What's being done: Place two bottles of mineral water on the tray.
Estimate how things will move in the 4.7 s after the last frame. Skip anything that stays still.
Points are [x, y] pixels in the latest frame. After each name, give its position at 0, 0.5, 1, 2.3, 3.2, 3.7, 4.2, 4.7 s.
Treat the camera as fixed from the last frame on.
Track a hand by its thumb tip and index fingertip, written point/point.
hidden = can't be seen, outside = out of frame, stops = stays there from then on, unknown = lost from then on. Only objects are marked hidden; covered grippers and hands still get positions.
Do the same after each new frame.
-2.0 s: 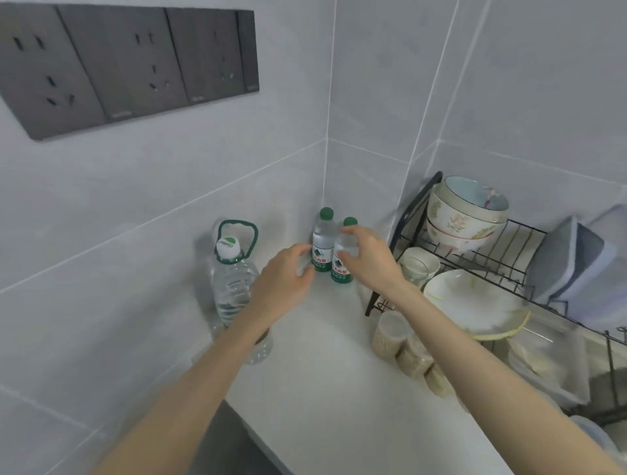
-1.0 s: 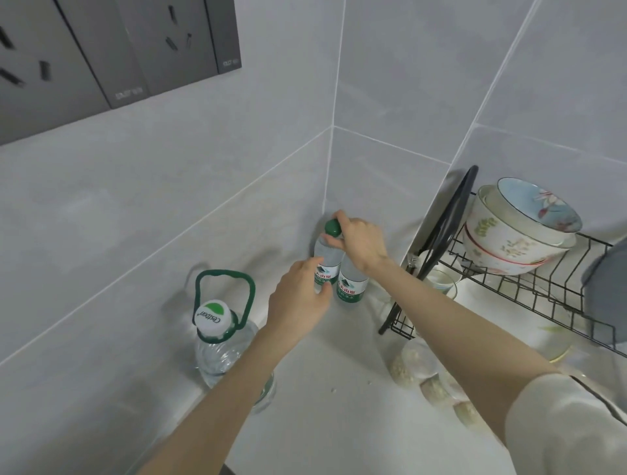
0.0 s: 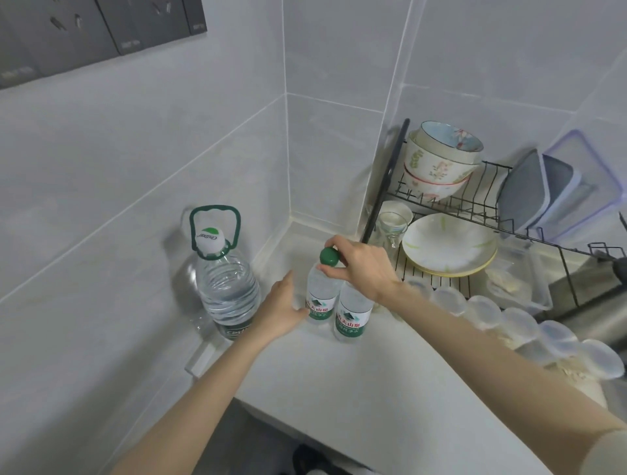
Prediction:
small green-capped water bottle: [323, 288] [321, 288] [321, 287] [376, 286] hidden hidden hidden hidden
small green-capped water bottle: [354, 308] [357, 310] [359, 306] [443, 330] hidden hidden hidden hidden
left hand: [310, 307]/[292, 267] [321, 309]/[314, 272] [330, 306]/[317, 278] [391, 317]/[380, 280] unknown
right hand: [318, 263]/[331, 247] [335, 266]/[329, 243] [348, 317]/[365, 276] [427, 339]/[460, 311] unknown

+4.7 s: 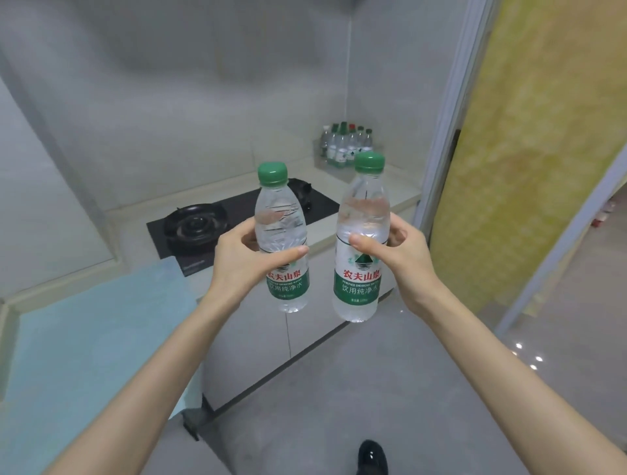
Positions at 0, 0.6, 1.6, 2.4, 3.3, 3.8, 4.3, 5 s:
small green-capped water bottle: [282, 240] [348, 159] [358, 120] [347, 126] [345, 128] [344, 129] [344, 130] [347, 125]
small green-capped water bottle: [362, 239] [398, 154] [390, 113] [365, 119] [357, 149] [360, 146] stops
left hand: [304, 251]/[288, 223] [363, 162]/[352, 150] [368, 119]/[359, 113] [357, 124]/[347, 119] [355, 127]/[345, 120] [354, 128]/[344, 122] [354, 128]/[342, 123] [356, 129]/[339, 119]
right hand: [348, 241]/[353, 217] [391, 154]/[392, 142] [384, 114]/[386, 106] [360, 120]/[360, 112] [358, 152]/[354, 143] [358, 140]/[356, 136] [360, 139]/[354, 135] [347, 109]/[344, 106]

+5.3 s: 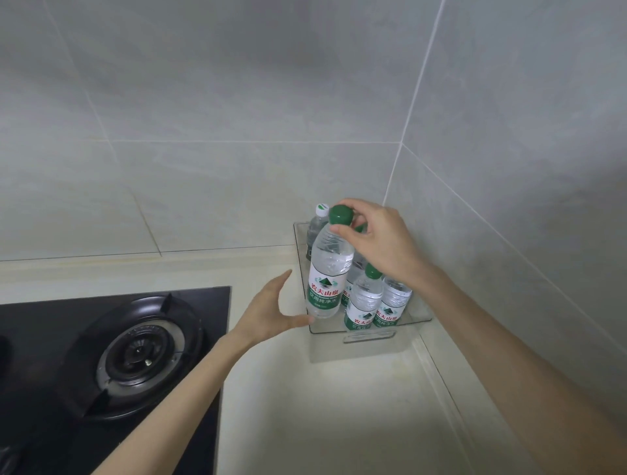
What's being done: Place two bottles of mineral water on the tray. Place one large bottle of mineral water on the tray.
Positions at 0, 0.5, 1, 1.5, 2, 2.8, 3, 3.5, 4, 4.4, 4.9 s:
small green-capped water bottle: [330, 264] [334, 287] [335, 300] [346, 305] [346, 305] [346, 305] [346, 305] hidden hidden hidden hidden
left hand: [313, 321]/[289, 270] [320, 321]/[306, 284] [320, 321]/[306, 285] [313, 306]/[305, 276] [268, 277]/[271, 247] outside unknown
right hand: [330, 227]/[333, 215] [334, 263]/[336, 252] [338, 279]/[337, 261] [344, 272]/[343, 246] [353, 265]/[347, 237] outside unknown

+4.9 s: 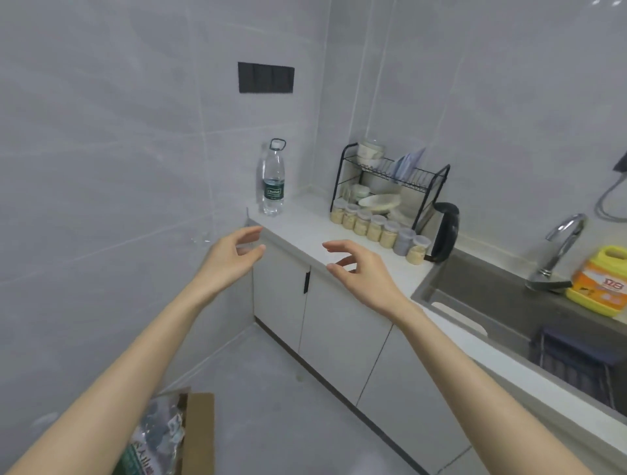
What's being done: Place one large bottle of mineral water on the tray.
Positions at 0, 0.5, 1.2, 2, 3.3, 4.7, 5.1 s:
large water bottle with green handle: [273, 181] [273, 181] [273, 181] [275, 179] [342, 198] hidden hidden
left hand: [263, 246]/[263, 225] [245, 173]/[244, 162] [260, 163]/[257, 155] [283, 175]/[275, 158] [334, 192]/[350, 173] unknown
right hand: [329, 264]/[324, 245] [293, 182]/[290, 171] [290, 147]/[291, 143] [278, 135]/[280, 139] [363, 141]/[351, 142] unknown

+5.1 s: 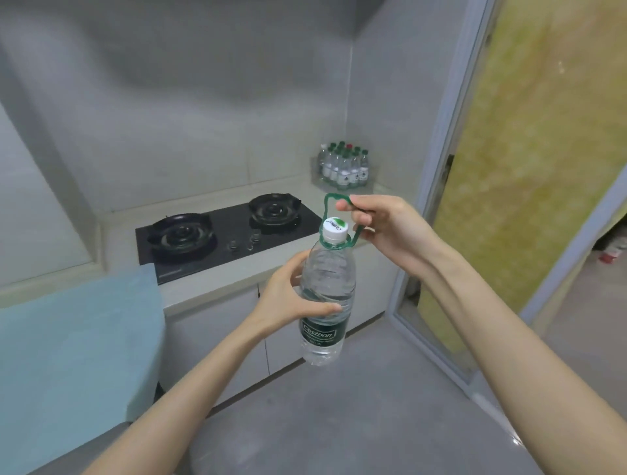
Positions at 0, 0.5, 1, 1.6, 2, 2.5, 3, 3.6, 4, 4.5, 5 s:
large water bottle with green handle: [327, 296] [372, 221] [365, 179] [335, 164] [331, 168] [331, 171] [328, 177] [320, 169] [309, 163] [306, 159] [307, 158]
left hand: [339, 308]/[326, 252] [382, 226]/[367, 196] [373, 183]/[360, 163] [343, 169]/[331, 152] [339, 169]/[327, 157] [337, 176]/[324, 158] [331, 189]/[320, 170] [324, 182]/[311, 162] [314, 173]/[301, 157] [311, 170]/[297, 154] [312, 169]/[296, 153]
right hand: [349, 198]/[333, 209] [387, 152]/[380, 157] [374, 128]/[374, 132] [338, 130]/[337, 130] [332, 136]/[331, 138] [337, 137]/[332, 139] [334, 173]/[335, 157] [323, 166]/[323, 153] [313, 161]/[312, 150] [309, 158]/[308, 145] [310, 156]/[309, 146]

